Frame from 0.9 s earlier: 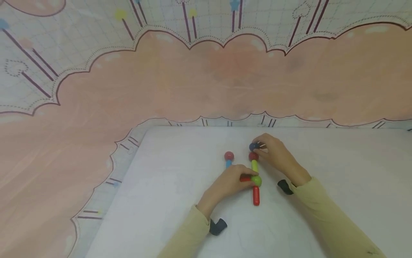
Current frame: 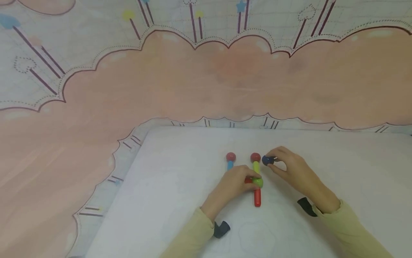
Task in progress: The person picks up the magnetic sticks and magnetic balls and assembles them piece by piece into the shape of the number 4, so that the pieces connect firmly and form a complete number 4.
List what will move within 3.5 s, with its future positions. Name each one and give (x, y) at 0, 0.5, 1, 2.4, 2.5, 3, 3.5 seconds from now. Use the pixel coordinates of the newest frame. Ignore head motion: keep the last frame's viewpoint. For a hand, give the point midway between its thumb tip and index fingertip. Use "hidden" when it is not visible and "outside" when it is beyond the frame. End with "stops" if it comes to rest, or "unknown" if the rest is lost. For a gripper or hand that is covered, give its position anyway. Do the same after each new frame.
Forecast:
dark blue magnetic ball: (267, 160) (269, 169) (270, 178) (261, 206) (260, 207) (259, 209) (257, 211)
right hand: (263, 163) (266, 172) (267, 182) (255, 209) stops

